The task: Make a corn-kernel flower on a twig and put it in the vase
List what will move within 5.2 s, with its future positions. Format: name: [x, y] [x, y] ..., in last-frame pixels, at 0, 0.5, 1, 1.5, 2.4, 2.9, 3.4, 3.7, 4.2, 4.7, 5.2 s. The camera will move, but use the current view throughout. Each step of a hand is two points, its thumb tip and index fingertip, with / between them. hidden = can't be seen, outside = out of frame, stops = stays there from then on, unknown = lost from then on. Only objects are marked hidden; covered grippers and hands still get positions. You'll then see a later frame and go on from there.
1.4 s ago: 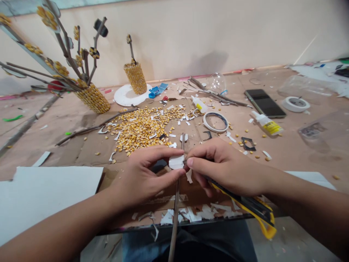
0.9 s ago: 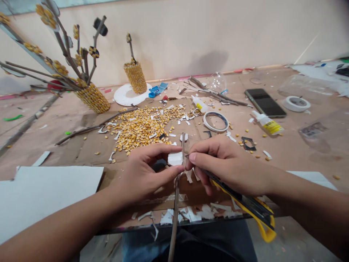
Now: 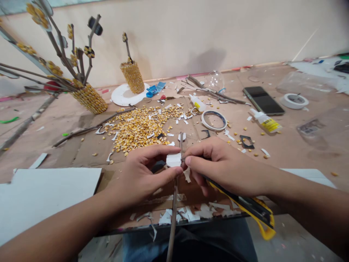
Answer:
yellow utility knife: [241, 202] [243, 202] [242, 203] [242, 203] [241, 204] [240, 204] [241, 204] [241, 203] [241, 203] [205, 162] [204, 163]
left hand: [181, 169]/[181, 152] [180, 169]/[179, 151] [181, 170]/[181, 152] [181, 169]/[184, 151] [184, 160]/[183, 157] [183, 161]/[182, 159] [184, 160]/[183, 157] [183, 161]/[185, 156] [184, 166]/[187, 154] [186, 168]/[195, 159] [191, 169]/[190, 157]
right hand: [185, 163]/[198, 185] [187, 165]/[202, 187] [184, 165]/[200, 186] [184, 165]/[196, 183] [181, 168]/[194, 185] [182, 167]/[195, 185] [181, 168]/[195, 185] [182, 166]/[197, 184] [180, 168]/[186, 176] [188, 166]/[186, 170] [189, 167]/[190, 169]

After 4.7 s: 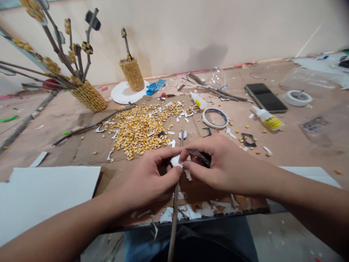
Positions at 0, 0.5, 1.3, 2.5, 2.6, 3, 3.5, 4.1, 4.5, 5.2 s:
twig with a corn-kernel flower at its tip: [177, 188] [177, 188] [177, 188] [177, 188] [177, 188] [171, 181] [170, 171] [172, 164] [173, 163] [175, 165]
yellow utility knife: [206, 160] [205, 161] [212, 171] [229, 191] stops
small black-and-white round cutout: [176, 161] [181, 159] [175, 152] [185, 144] [187, 131] [199, 108] [182, 144] [186, 157] [185, 154] [184, 146]
dark scrap of card: hidden hidden hidden hidden [161, 160] [159, 162] [156, 164] [152, 168] stops
left hand: [187, 167]/[196, 157] [192, 167]/[191, 155] [180, 158]/[176, 146] [184, 158]/[175, 148] [185, 162]/[173, 160] [177, 169]/[172, 177] [179, 158]/[172, 163] [174, 163]/[172, 167] stops
right hand: [189, 164]/[187, 168] [190, 165]/[191, 167] [209, 182]/[207, 186] [187, 144]/[188, 146] [191, 133]/[195, 134] [201, 112]/[209, 115] [182, 154]/[192, 147] [195, 157]/[195, 160] [190, 156]/[190, 159] [179, 153]/[191, 153]

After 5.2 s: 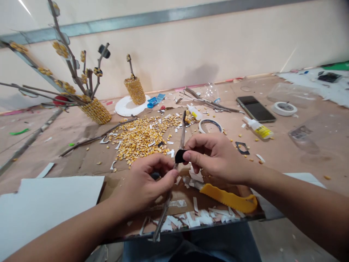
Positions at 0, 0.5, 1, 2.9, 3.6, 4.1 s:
small black-and-white round cutout: [181, 156] [183, 157] [182, 158] [180, 161] [182, 164] [182, 164]
thin roll of double-sided tape: [210, 127] [210, 127] [210, 127] [209, 127] [194, 136] [185, 147]
dark scrap of card: [156, 175] hidden hidden hidden hidden [154, 165]
left hand: [175, 171]/[173, 175] [180, 174]/[175, 178] [183, 176]/[179, 182] [173, 171]/[173, 176] [167, 154]/[169, 158] [170, 158]/[169, 164]
right hand: [177, 161]/[188, 162] [176, 164]/[182, 162] [175, 169]/[191, 165] [209, 135]/[214, 136] [197, 150]/[201, 150] [184, 162]/[189, 163]

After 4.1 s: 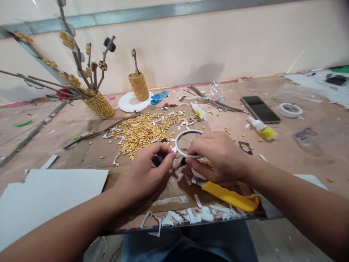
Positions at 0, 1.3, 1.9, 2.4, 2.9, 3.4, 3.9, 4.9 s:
thin roll of double-sided tape: [189, 143] [196, 142] [216, 124] [217, 125] stops
short white strip of tape: hidden [177, 153] [163, 143] [175, 154] [179, 153] [183, 147] [186, 149] [184, 146]
dark scrap of card: [157, 160] hidden [160, 163] [161, 163] [163, 164] [163, 154] [162, 154] hidden
left hand: [173, 154]/[172, 160] [180, 155]/[174, 167] [163, 151]/[170, 141] [180, 158]/[184, 159] [179, 162]/[190, 157] [173, 162]/[185, 143] [176, 165]/[188, 145] [182, 178]/[188, 142]
right hand: [188, 158]/[192, 160] [187, 157]/[184, 157] [215, 126]/[211, 124] [192, 143]/[191, 144] [187, 153]/[181, 156] [182, 152]/[182, 156] [182, 158]/[193, 160] [184, 150]/[180, 153]

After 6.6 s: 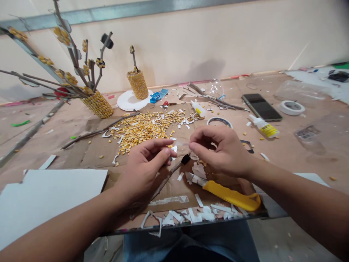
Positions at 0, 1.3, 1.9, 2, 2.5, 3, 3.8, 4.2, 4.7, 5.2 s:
twig with a corn-kernel flower at its tip: [170, 175] [173, 168] [172, 155] [165, 154] [161, 151] [163, 162] [167, 167] stops
yellow utility knife: [224, 192] [224, 192] [224, 192] [224, 192] [231, 185] [210, 182] [203, 178] [203, 177] [205, 180] [208, 185]
small black-and-white round cutout: [185, 159] [185, 158] [179, 147] [175, 142] [171, 139] [174, 145] [177, 150] stops
short white strip of tape: [190, 148] [185, 160] [179, 147] [174, 141] [171, 139] [173, 145] [176, 149] [176, 149] [175, 150] [178, 149]
left hand: [173, 148]/[174, 144] [178, 165]/[178, 169] [177, 155]/[173, 158] [175, 151]/[171, 154] [171, 149]/[169, 147] [177, 152]/[175, 160] [178, 156]/[177, 166] [177, 157]/[177, 169] [178, 158]/[174, 172] [180, 160]/[178, 166]
right hand: [191, 146]/[193, 150] [192, 157]/[198, 158] [188, 154]/[201, 153] [192, 178]/[201, 168] [199, 162]/[200, 166] [180, 153]/[185, 163] [182, 156]/[188, 167] [181, 156]/[186, 166] [181, 156]/[187, 167] [181, 160]/[190, 170]

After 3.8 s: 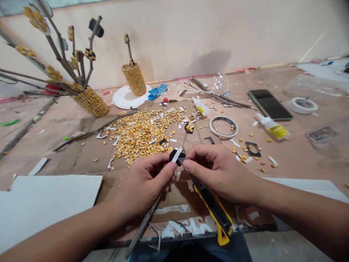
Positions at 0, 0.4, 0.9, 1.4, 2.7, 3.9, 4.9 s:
twig with a corn-kernel flower at its tip: [166, 180] [166, 181] [166, 183] [168, 183] [167, 182] [166, 175] [151, 167]
yellow utility knife: [210, 201] [211, 200] [213, 204] [217, 211] [221, 216] [226, 214] [224, 199]
small black-and-white round cutout: [177, 156] [176, 155] [177, 157] [179, 156] [178, 156] [176, 157] [167, 157]
short white strip of tape: [177, 155] [176, 154] [176, 156] [179, 155] [178, 154] [176, 156] [168, 153]
left hand: [179, 163]/[177, 174] [177, 164]/[177, 177] [179, 165]/[174, 181] [181, 168]/[178, 174] [179, 166]/[176, 178] [180, 165]/[175, 173] [171, 155]/[160, 177]
right hand: [183, 164]/[189, 175] [182, 164]/[187, 175] [182, 165]/[189, 176] [183, 170]/[192, 180] [175, 175]/[186, 177] [175, 174]/[189, 176] [174, 170]/[187, 175]

